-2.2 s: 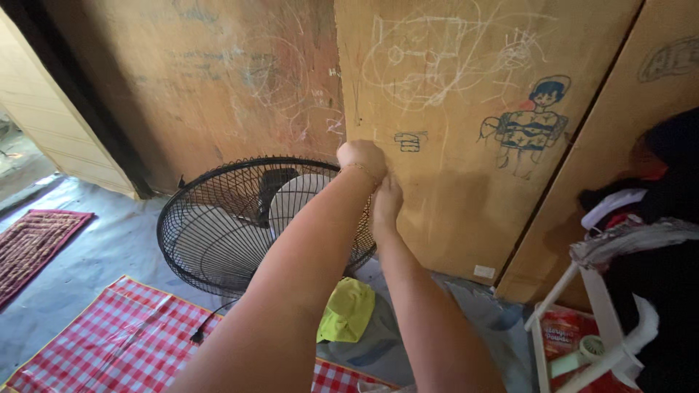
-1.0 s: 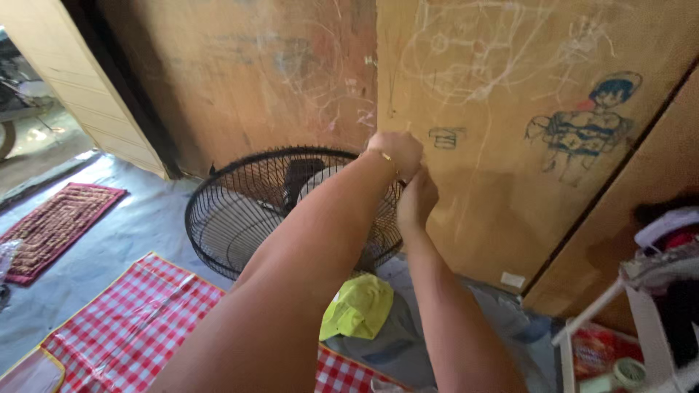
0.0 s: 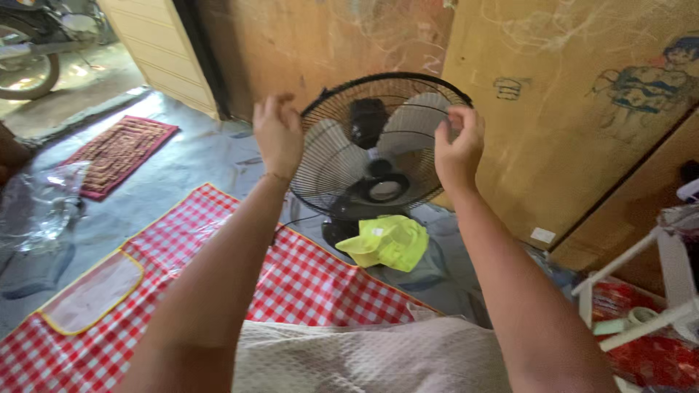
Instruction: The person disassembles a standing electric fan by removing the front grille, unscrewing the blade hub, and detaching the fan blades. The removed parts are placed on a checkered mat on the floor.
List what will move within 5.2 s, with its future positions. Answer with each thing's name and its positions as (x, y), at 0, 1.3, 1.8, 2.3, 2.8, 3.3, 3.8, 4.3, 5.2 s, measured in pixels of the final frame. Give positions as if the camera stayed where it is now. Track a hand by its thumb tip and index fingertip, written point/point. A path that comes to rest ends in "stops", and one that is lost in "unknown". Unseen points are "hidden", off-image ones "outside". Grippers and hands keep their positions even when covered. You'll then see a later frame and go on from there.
black wire front fan grille: (380, 151) (375, 150) (374, 151) (373, 152) (378, 151) (372, 154) (372, 156) (374, 162) (282, 251)
left hand: (290, 109)/(289, 96) (275, 160)/(277, 158) (274, 166)/(271, 161) (272, 164)/(268, 160) (280, 171)/(281, 168) (272, 164)/(282, 172) (270, 162)/(279, 170) (251, 164)/(258, 170) (145, 213)/(172, 217)
right hand: (442, 123)/(450, 111) (285, 162)/(281, 151) (283, 165)/(286, 158) (289, 159)/(291, 159) (286, 153)/(290, 152) (274, 160)/(280, 158) (444, 127)/(461, 109) (483, 186)/(462, 199) (377, 238)/(364, 244)

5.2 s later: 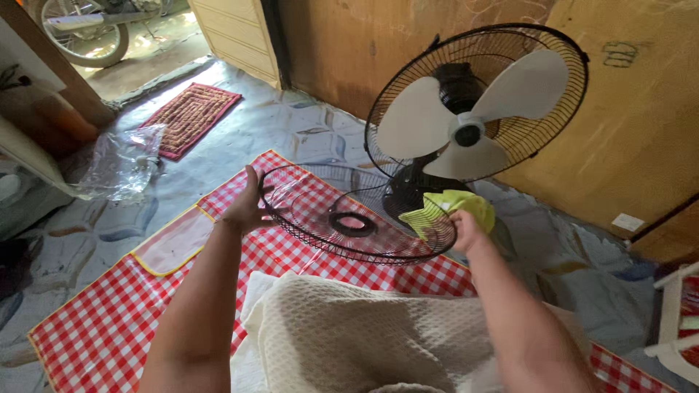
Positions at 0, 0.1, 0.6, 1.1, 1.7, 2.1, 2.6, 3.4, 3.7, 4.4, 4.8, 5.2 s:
black wire front fan grille: (355, 216) (348, 225) (298, 207) (273, 206) (264, 200) (285, 204) (292, 199) stops
left hand: (247, 166)/(263, 174) (248, 178)/(258, 185) (223, 198)/(219, 195) (219, 218)/(211, 213) (211, 230)/(202, 224) (258, 242)/(238, 244) (301, 198)/(293, 186) (388, 152)/(385, 157) (387, 149)/(384, 156) (387, 156)/(383, 165) (389, 163)/(389, 171) (391, 166)/(390, 175)
right hand: (451, 211)/(436, 215) (442, 210)/(427, 216) (390, 185)/(397, 196) (392, 185)/(392, 194) (389, 194)/(388, 201) (386, 195)/(383, 200) (418, 198)/(411, 201) (476, 139)/(448, 148) (472, 137)/(444, 146) (459, 133)/(450, 143) (449, 137)/(467, 143) (450, 135)/(472, 131)

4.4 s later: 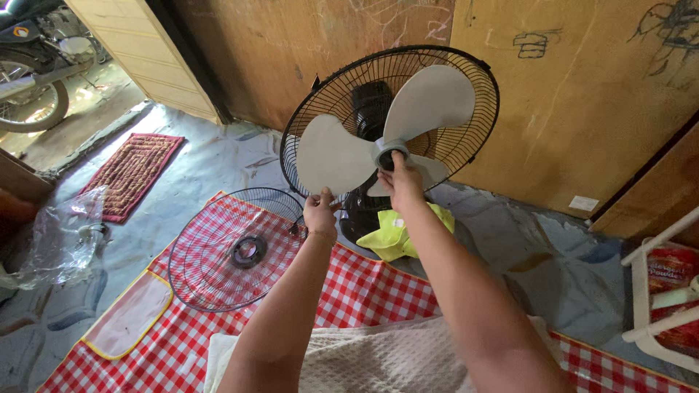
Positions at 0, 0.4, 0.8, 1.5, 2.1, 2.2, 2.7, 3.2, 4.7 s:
left hand: (326, 189)/(325, 197) (331, 195)/(333, 202) stops
right hand: (394, 153)/(389, 163) (380, 162)/(401, 166) (378, 163)/(401, 154) (382, 164)/(405, 160) (388, 161)/(404, 162) (378, 168)/(409, 153) (384, 167)/(405, 158) (401, 169)/(386, 177) (411, 160)/(384, 178)

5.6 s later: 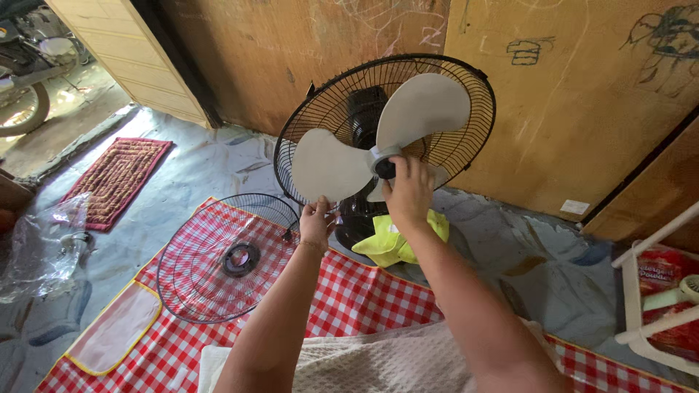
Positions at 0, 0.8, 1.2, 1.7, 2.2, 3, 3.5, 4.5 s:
right hand: (385, 183)/(393, 159) (388, 188)/(376, 200) (385, 188)/(399, 160) (394, 182)/(384, 165) (383, 181)/(397, 162) (382, 199)/(398, 191) (389, 176)/(380, 165) (422, 188)/(425, 187)

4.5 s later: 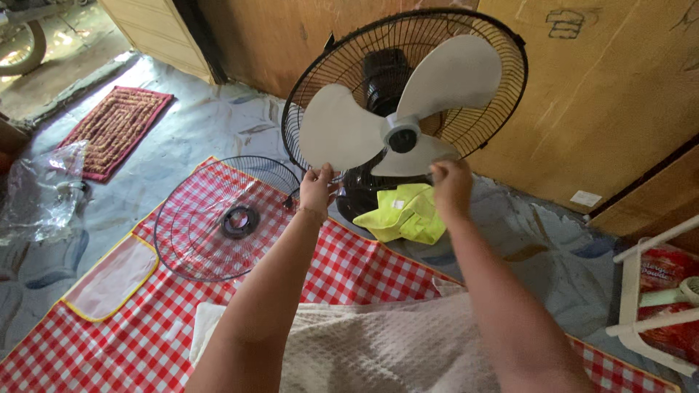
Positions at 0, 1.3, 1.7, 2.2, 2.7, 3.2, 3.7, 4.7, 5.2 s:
black round blade hub cap: (402, 140) (404, 140) (403, 141) (405, 143) (392, 197) (362, 195) (310, 210) (232, 227) (232, 227)
left hand: (327, 165)/(328, 172) (330, 165)/(332, 172) (331, 167)/(332, 174) (330, 168)/(332, 175) (341, 175)/(344, 178) (340, 198)/(343, 202) (295, 217)/(291, 217) (305, 212)/(305, 213) (385, 173)/(385, 166)
right hand: (433, 167)/(436, 166) (405, 182)/(413, 160) (391, 156)/(414, 125) (404, 139)/(406, 155) (401, 171)/(389, 180) (368, 183)/(358, 203) (340, 209)/(339, 209) (379, 196)/(383, 187) (417, 153)/(443, 125)

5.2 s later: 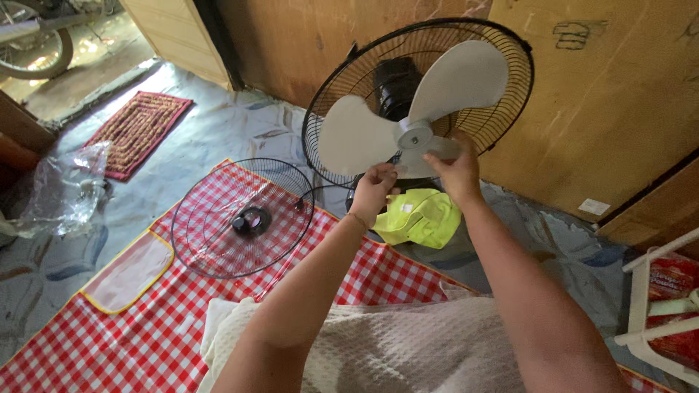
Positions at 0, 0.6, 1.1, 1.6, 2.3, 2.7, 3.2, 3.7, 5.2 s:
white three-blade fan propeller: (414, 136) (421, 136) (420, 137) (413, 138) (413, 142) (419, 150) (419, 150) (422, 145) (416, 141)
left hand: (393, 176)/(393, 170) (406, 168)/(397, 125) (407, 172)/(399, 123) (399, 175)/(386, 128) (383, 209)/(362, 167) (390, 234)/(361, 197) (394, 208)/(372, 176) (392, 179)/(388, 155) (409, 157)/(394, 137)
right hand: (425, 157)/(450, 131) (417, 151)/(430, 128) (415, 148)/(426, 129) (406, 151)/(422, 126) (411, 153)/(436, 119) (435, 168)/(453, 129) (439, 180)/(456, 144) (434, 150)/(462, 128) (413, 152)/(425, 132)

